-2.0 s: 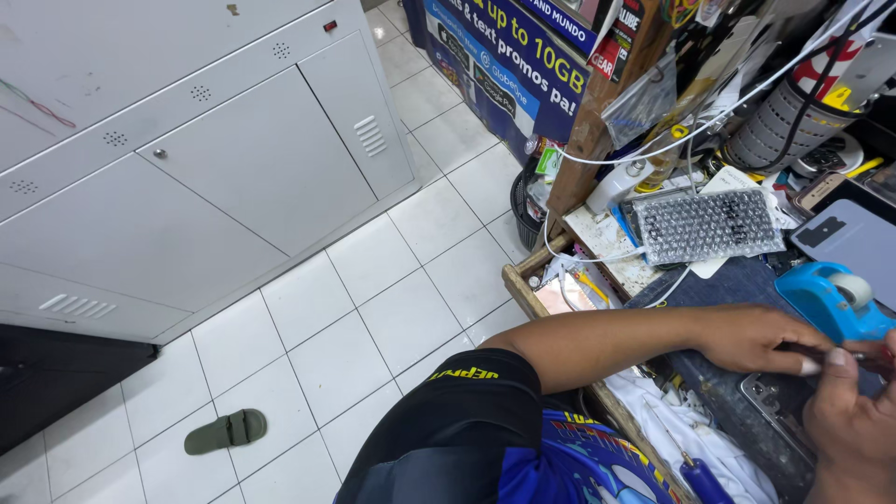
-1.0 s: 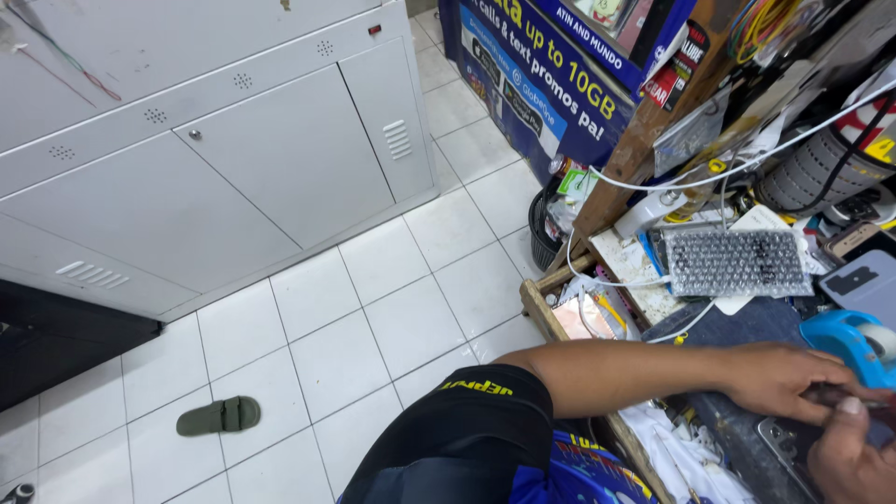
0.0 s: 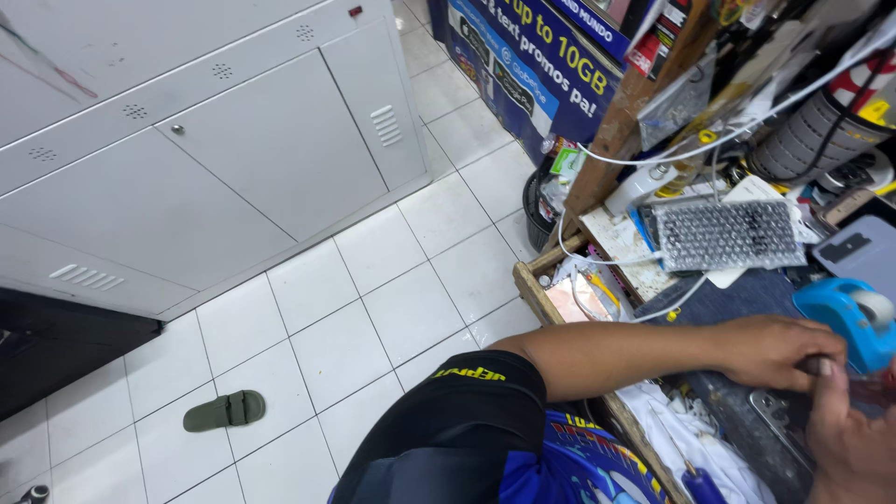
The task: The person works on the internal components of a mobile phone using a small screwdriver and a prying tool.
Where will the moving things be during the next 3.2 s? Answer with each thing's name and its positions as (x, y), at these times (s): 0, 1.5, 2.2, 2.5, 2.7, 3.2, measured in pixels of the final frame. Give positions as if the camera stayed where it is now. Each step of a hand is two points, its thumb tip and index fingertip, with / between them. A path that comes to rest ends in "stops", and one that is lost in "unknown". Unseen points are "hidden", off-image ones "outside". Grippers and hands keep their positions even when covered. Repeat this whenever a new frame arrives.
left hand: (821, 388)/(837, 370) (835, 395)/(857, 391) (852, 396)/(856, 390) (855, 398)/(852, 384) (864, 396)/(860, 383) (891, 409)/outside
right hand: (832, 385)/(862, 382) outside outside outside outside outside

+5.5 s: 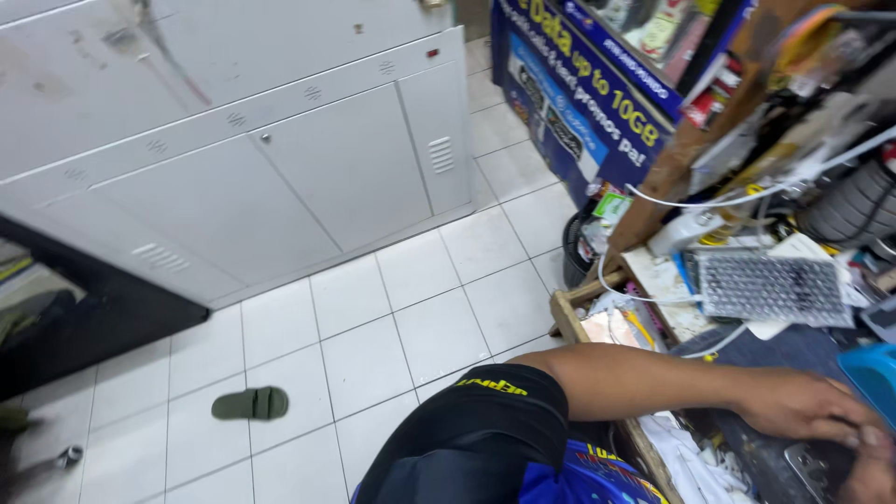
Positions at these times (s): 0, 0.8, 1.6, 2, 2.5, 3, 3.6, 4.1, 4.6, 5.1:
left hand: (859, 451)/(884, 444) (865, 455)/(894, 440) outside (884, 473)/outside (862, 453)/outside outside (867, 457)/(893, 452) (890, 474)/(888, 461) outside (834, 453)/(871, 466)
right hand: (864, 432)/(893, 420) (887, 439)/outside (880, 459)/outside (876, 464)/outside (881, 458)/outside outside outside outside outside outside

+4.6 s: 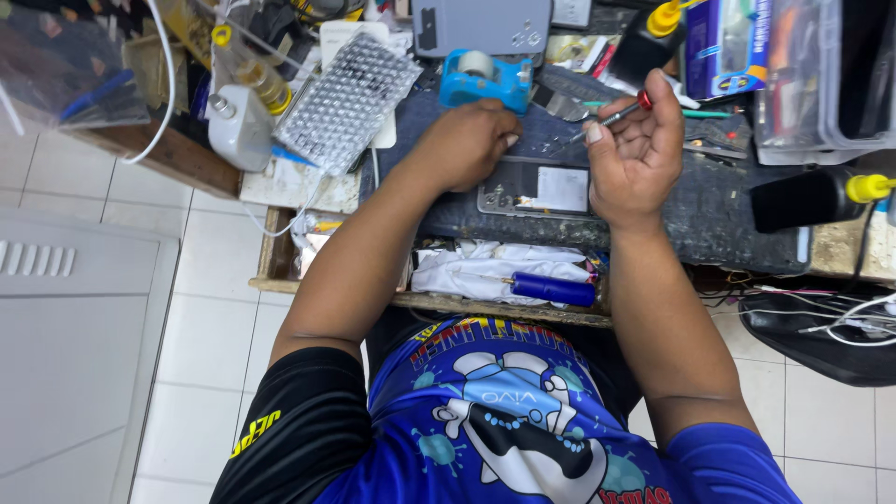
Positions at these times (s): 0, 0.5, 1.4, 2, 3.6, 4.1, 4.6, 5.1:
small screwdriver with red cap: (610, 119) (502, 158) (481, 166) (468, 171) hidden hidden hidden (533, 139)
left hand: (510, 141)/(511, 138) (466, 189)/(483, 175) (492, 170)/(482, 158) (495, 181)/(482, 162) unknown
right hand: (592, 129)/(650, 81) (494, 166)/(508, 122) (486, 162)/(487, 129) (465, 174)/(470, 148) unknown

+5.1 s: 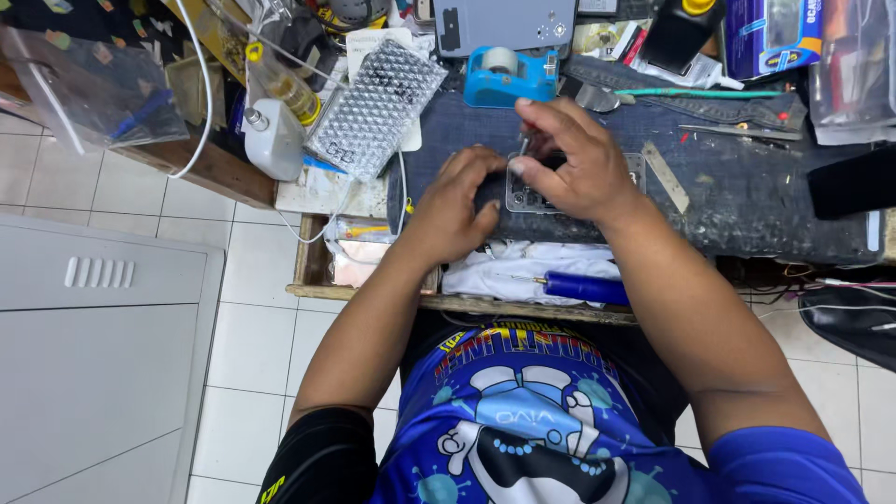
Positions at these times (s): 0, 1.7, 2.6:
opened phone with exposed battery: (574, 185) (546, 184) (563, 119)
left hand: (491, 207)/(499, 160) (492, 216)/(503, 146) (523, 152)/(502, 95)

